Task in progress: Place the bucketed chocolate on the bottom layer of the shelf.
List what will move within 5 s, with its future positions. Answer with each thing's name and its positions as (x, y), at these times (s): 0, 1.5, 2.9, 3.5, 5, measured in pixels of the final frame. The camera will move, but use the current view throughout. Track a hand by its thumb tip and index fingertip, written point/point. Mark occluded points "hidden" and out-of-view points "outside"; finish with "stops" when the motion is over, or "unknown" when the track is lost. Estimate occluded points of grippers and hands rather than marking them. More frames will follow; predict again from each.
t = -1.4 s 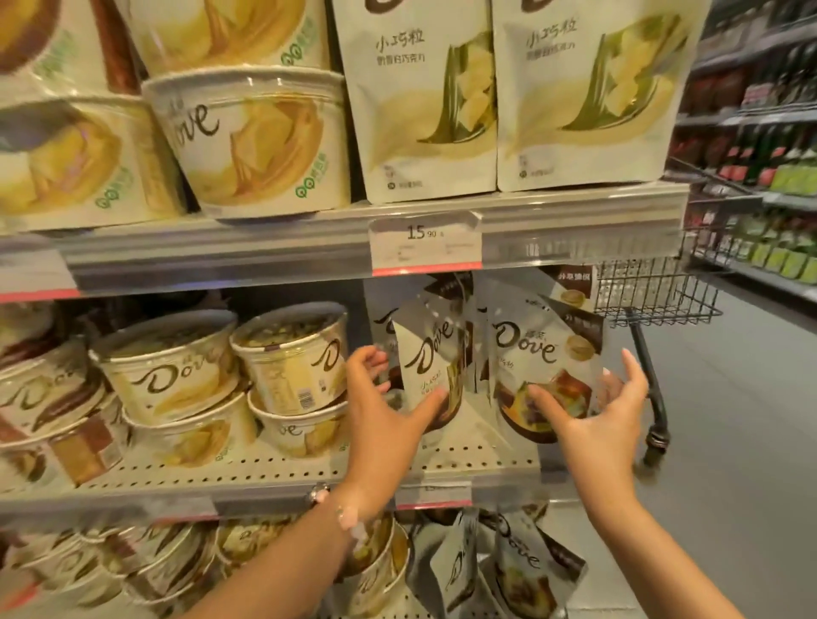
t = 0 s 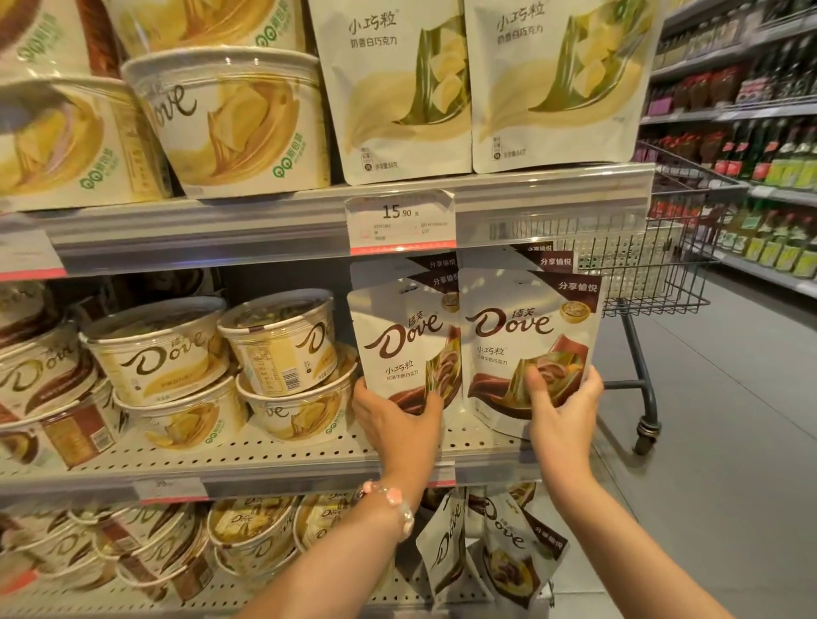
white and brown Dove pouch: (406, 338) (402, 357) stops
white and brown Dove pouch: (517, 549) (517, 549) (508, 542) (518, 535) (522, 527)
left hand: (439, 395)/(368, 373) (423, 408)/(382, 379) (431, 498)/(434, 513) (428, 503)/(431, 501) (205, 425)/(128, 397)
right hand: (526, 370)/(575, 358) (507, 403)/(579, 345) (513, 501)/(518, 507) (520, 485)/(515, 479) (289, 451)/(317, 385)

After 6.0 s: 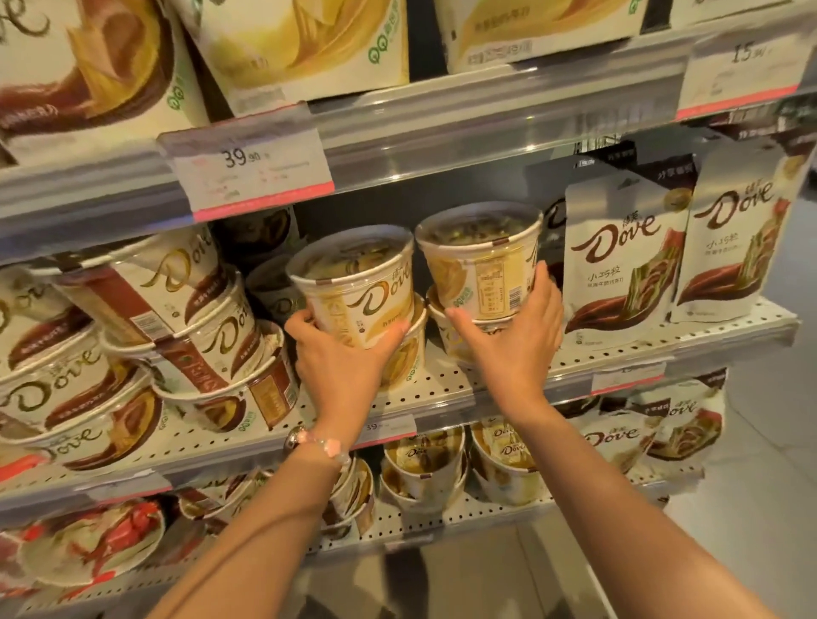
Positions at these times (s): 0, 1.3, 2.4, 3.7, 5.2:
left hand: (406, 326)/(317, 307) (397, 330)/(328, 304) (399, 313)/(285, 277) (393, 325)/(288, 283) (396, 322)/(293, 292)
right hand: (451, 305)/(545, 259) (446, 305)/(538, 255) (456, 304)/(518, 250) (441, 294)/(529, 244) (464, 300)/(554, 244)

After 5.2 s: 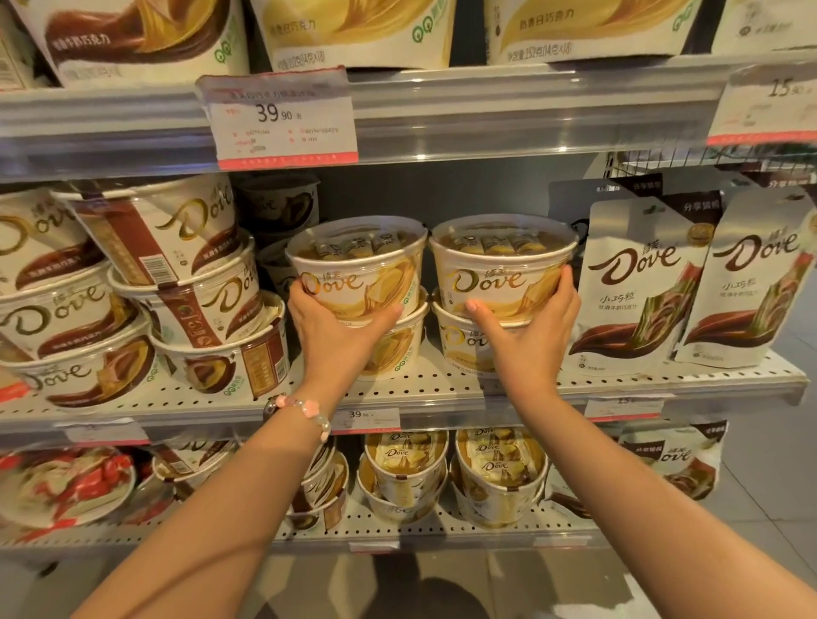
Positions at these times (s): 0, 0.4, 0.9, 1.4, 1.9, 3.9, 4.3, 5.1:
left hand: (397, 311)/(302, 267) (394, 309)/(310, 265) (404, 380)/(332, 330) (438, 490)/(359, 439) (405, 486)/(366, 449) (408, 473)/(363, 447) (405, 481)/(358, 445) (408, 476)/(361, 449)
right hand: (468, 300)/(567, 260) (470, 301)/(567, 259) (491, 364)/(551, 320) (481, 496)/(531, 441) (484, 497)/(550, 455) (476, 510)/(516, 446) (467, 503)/(515, 448) (468, 493)/(541, 455)

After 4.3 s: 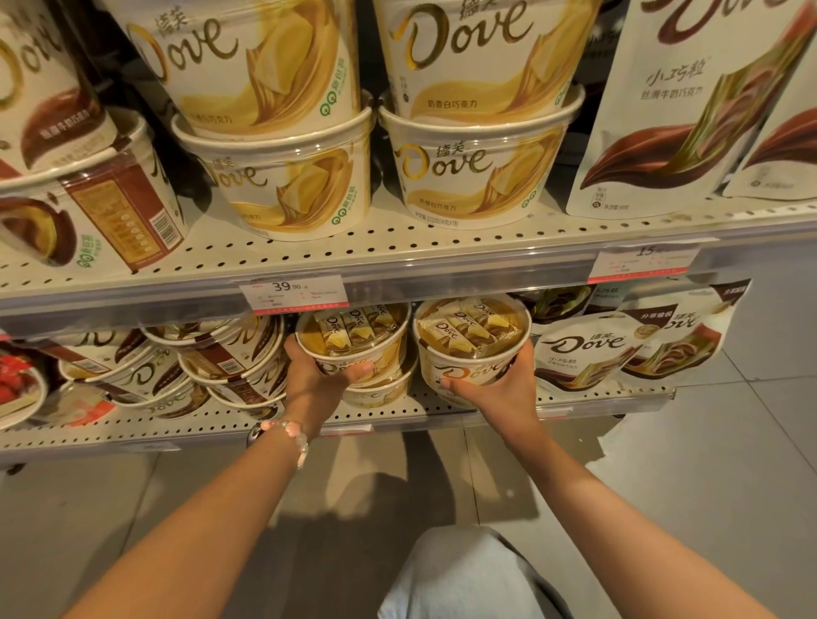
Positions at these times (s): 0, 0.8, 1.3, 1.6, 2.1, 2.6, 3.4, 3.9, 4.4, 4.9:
stack of brown Dove chocolate tubs: (64, 153) (64, 153) (64, 153) (64, 153) (64, 153) (64, 153) (64, 153) (64, 153) (89, 102) (118, 104)
left hand: (370, 366)/(313, 330) (373, 359)/(317, 334) (377, 364)/(319, 331) (380, 366)/(323, 328) (386, 371)/(331, 327) (384, 374)/(345, 323) (360, 382)/(327, 345) outside outside outside
right hand: (439, 384)/(497, 323) (441, 373)/(527, 329) (451, 372)/(519, 330) (449, 371)/(522, 325) (446, 369)/(523, 318) (442, 366)/(524, 324) (415, 384)/(451, 348) (110, 276)/(128, 191) outside/(153, 115) outside/(158, 128)

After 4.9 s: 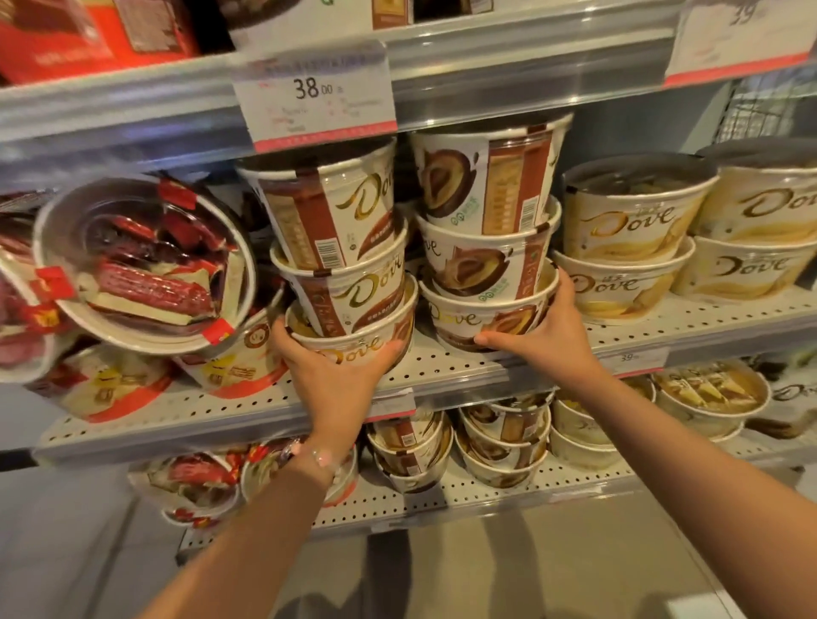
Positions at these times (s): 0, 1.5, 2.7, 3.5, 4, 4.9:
left hand: (404, 341)/(286, 302) (405, 282)/(276, 247) (407, 291)/(287, 283) (396, 301)/(266, 277) (385, 303)/(282, 276) (378, 301)/(267, 276)
right hand: (475, 338)/(543, 259) (459, 280)/(563, 187) (456, 285)/(564, 212) (460, 290)/(550, 217) (457, 287)/(536, 219) (452, 283)/(559, 223)

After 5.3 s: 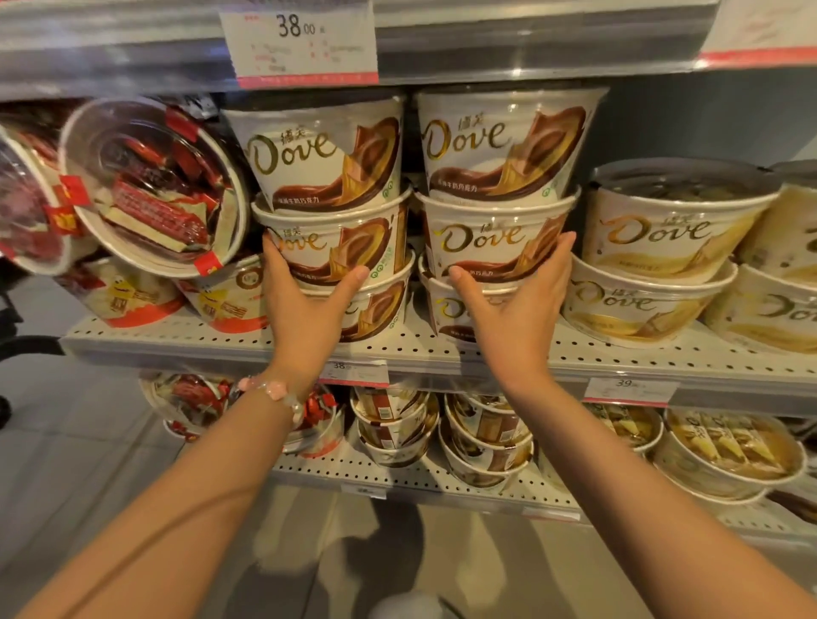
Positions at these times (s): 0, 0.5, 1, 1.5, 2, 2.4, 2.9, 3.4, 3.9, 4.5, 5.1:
stack of brown Dove chocolate tubs: (332, 223) (339, 262) stops
stack of brown Dove chocolate tubs: (498, 219) (495, 270) stops
left hand: (361, 263)/(265, 225) (400, 422)/(340, 385) (424, 423)/(355, 394) (402, 431)/(370, 394) (418, 433)/(348, 394) (416, 425)/(357, 398) (403, 430)/(349, 393) (411, 424)/(352, 393) (399, 430)/(360, 393) (415, 428)/(357, 394) (406, 437)/(387, 405)
right hand: (452, 268)/(572, 230) (501, 436)/(538, 404) (456, 440)/(534, 396) (473, 451)/(506, 407) (474, 459)/(531, 403) (458, 447)/(523, 415) (475, 455)/(525, 417) (458, 447)/(528, 416) (477, 459)/(527, 407) (459, 456)/(533, 414) (469, 456)/(530, 405)

